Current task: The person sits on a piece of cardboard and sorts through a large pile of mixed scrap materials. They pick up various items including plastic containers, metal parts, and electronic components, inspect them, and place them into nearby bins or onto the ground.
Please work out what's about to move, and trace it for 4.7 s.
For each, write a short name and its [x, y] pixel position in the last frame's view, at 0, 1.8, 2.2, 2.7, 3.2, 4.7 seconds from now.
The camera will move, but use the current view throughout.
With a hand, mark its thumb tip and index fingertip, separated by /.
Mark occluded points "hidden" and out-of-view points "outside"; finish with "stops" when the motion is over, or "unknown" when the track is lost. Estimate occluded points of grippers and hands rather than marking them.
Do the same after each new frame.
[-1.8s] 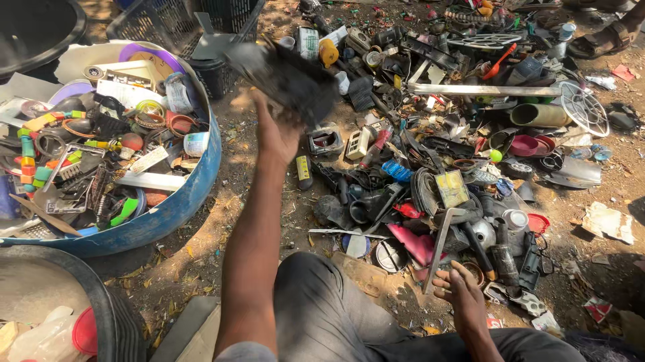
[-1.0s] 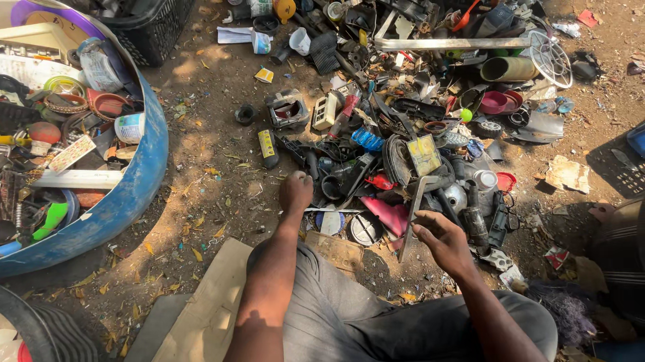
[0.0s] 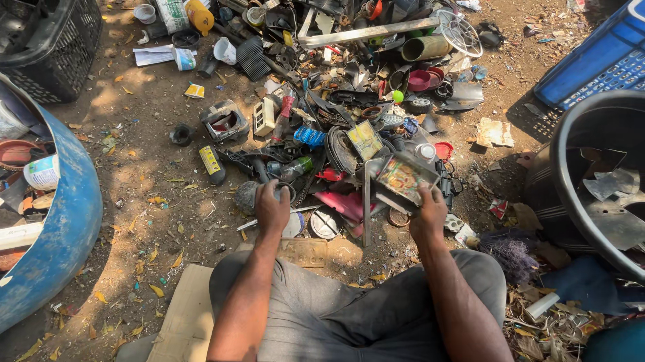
clear box with orange pattern: [404, 181] [419, 203] outside outside stops
round gray disc cover: [342, 150] [237, 188] [248, 206] [366, 227] [390, 223] hidden
pink plastic piece: [343, 204] [343, 204] [343, 204] [325, 218] [358, 215] [358, 215]
left hand: [290, 190]/[282, 181] [239, 205]/[233, 204] [253, 207]/[250, 207] [329, 234]/[319, 201] [281, 191]/[273, 188] [346, 200]/[340, 194]
right hand: [420, 187]/[418, 183] [434, 204]/[432, 201] [218, 182]/[224, 158] [397, 238]/[403, 224] [407, 221]/[408, 217] outside

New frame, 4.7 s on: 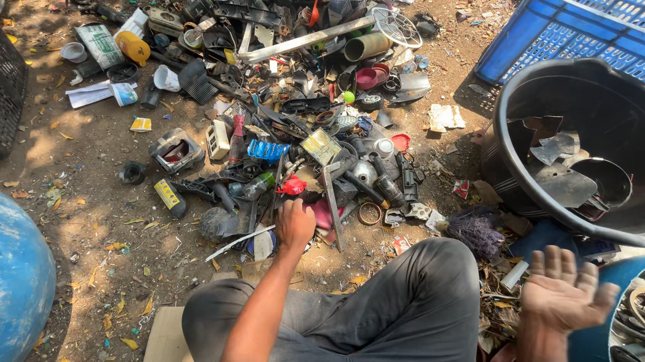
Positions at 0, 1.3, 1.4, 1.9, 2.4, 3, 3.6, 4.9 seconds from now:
L-shaped metal bar tool: [332, 206] [314, 202] [309, 200] [313, 198] [316, 203] [320, 209] [314, 208] [334, 220]
gray slotted plate: hidden [298, 229] [302, 227] [315, 213] [303, 229] [26, 102] hidden hidden
left hand: [307, 208]/[300, 204] [276, 231]/[276, 225] [277, 219]/[274, 216] [243, 151]/[243, 156] [307, 238]/[300, 220] [24, 137]/[48, 128] [207, 182]/[207, 179] [240, 214]/[244, 215]
right hand: [619, 285]/[594, 262] [315, 223]/[313, 214] [321, 224]/[321, 218] [330, 213]/[332, 200] [316, 219]/[312, 207] [320, 212]/[324, 191] [312, 218]/[313, 202] [360, 185]/[363, 176]

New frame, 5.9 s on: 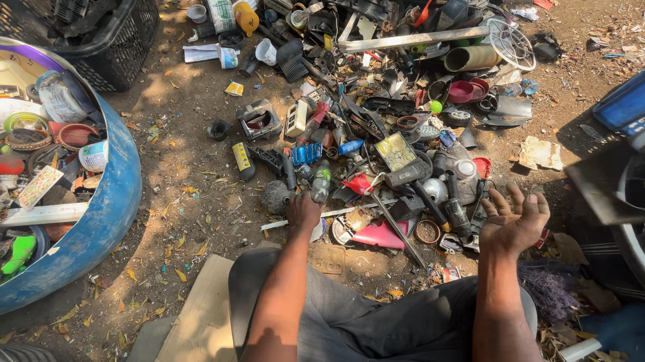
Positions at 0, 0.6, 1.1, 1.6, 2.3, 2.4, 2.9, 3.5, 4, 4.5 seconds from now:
long black device casing: hidden [368, 227] [374, 218] [386, 228] [377, 235] [375, 229] [382, 223] [378, 215] stops
cream plastic socket box: [296, 118] [296, 118] [296, 118] [296, 118] [304, 113] [310, 114] [355, 187] [336, 205] [336, 203] [339, 201]
left hand: [313, 202]/[308, 196] [371, 234]/[365, 223] [269, 168]/[260, 177] [368, 217]/[358, 222] [313, 128]/[294, 119] [316, 138]/[298, 118] [365, 226]/[362, 195] [359, 223]/[353, 207] [362, 225]/[356, 207] [361, 224]/[359, 211]
right hand: [528, 203]/[531, 196] [372, 220]/[371, 225] [381, 211]/[381, 225] [391, 202]/[387, 203] [370, 219]/[369, 213] [376, 213]/[371, 212] [380, 206]/[384, 199] [369, 221]/[387, 205] stops

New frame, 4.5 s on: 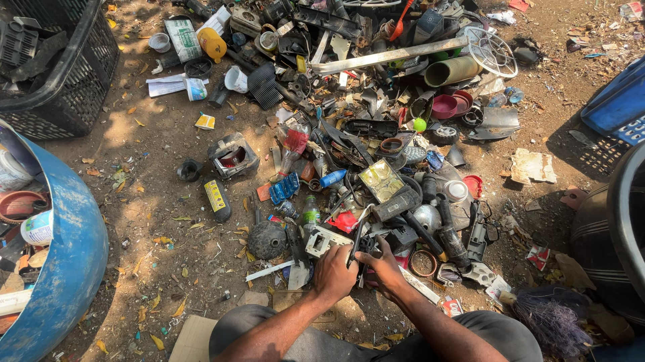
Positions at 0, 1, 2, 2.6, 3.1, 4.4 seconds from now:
long black device casing: [371, 247] [366, 275] [365, 274] [374, 266] [375, 287] hidden
cream plastic socket box: [326, 242] [349, 243] [341, 243] [355, 244] [332, 290] hidden
black bottle with yellow label: [217, 199] [210, 197] [270, 214] stops
gray square housing with red inside: [233, 157] [233, 157] [228, 160] [269, 245] [240, 246] [357, 277]
black plastic bracket: [356, 241] [291, 248] [291, 248] hidden hidden hidden
left hand: [353, 261]/[349, 246] [242, 194]/[226, 188] [240, 175]/[233, 168] [250, 258]/[249, 245] [222, 260]/[228, 251] [321, 287]/[316, 249]
right hand: [357, 256]/[377, 236] [363, 255]/[371, 234] [356, 260]/[364, 239] [371, 248]/[369, 235] [358, 269]/[358, 269] [380, 287]/[378, 256]

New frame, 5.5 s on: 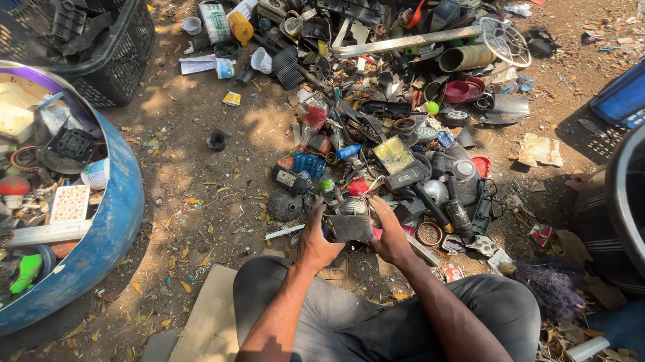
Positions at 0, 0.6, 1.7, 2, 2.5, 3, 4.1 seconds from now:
L-shaped metal bar tool: [419, 248] [419, 248] [419, 248] [419, 248] [388, 228] [376, 228] [368, 213]
gray square housing with red inside: [350, 221] [424, 198] outside stops
black plastic bracket: hidden hidden hidden hidden [354, 246] [330, 234] [345, 232]
left hand: [347, 236]/[323, 199] [322, 211]/[306, 198] [335, 224]/[328, 213] [338, 224]/[332, 215] [344, 224]/[344, 216] [316, 210]/[319, 210] [325, 209]/[331, 214]
right hand: [367, 236]/[372, 201] [443, 207]/[441, 197] [421, 217]/[413, 195] [412, 225]/[406, 199] [390, 243]/[389, 220] [400, 238]/[400, 217] [379, 245]/[379, 231]

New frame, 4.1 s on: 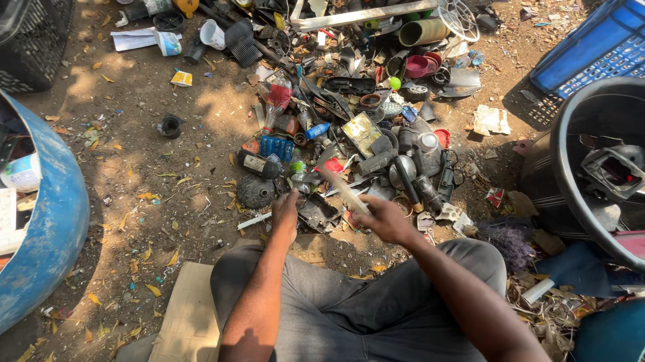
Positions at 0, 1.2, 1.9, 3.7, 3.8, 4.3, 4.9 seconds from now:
L-shaped metal bar tool: [345, 189] [298, 210] [299, 200] [354, 234] [348, 230] [331, 199] [331, 206]
black plastic bracket: [317, 212] hidden hidden [298, 200] stops
black tube handle with orange tip: [407, 183] [394, 173] [425, 153] hidden hidden hidden hidden
small perforated metal piece: [448, 212] [448, 212] [448, 212] [448, 212] [448, 212] [442, 212] [557, 152]
left hand: [295, 191]/[301, 196] [313, 206]/[314, 206] [313, 204]/[312, 199] [364, 232]/[363, 226] [358, 230]/[356, 226] [337, 210]/[332, 212] [340, 205]/[341, 207]
right hand: [355, 220]/[353, 207] [377, 180]/[387, 172] [422, 174]/[430, 173] [634, 322]/outside [544, 278]/[566, 258] [409, 214]/[412, 214] [548, 181]/[542, 180]

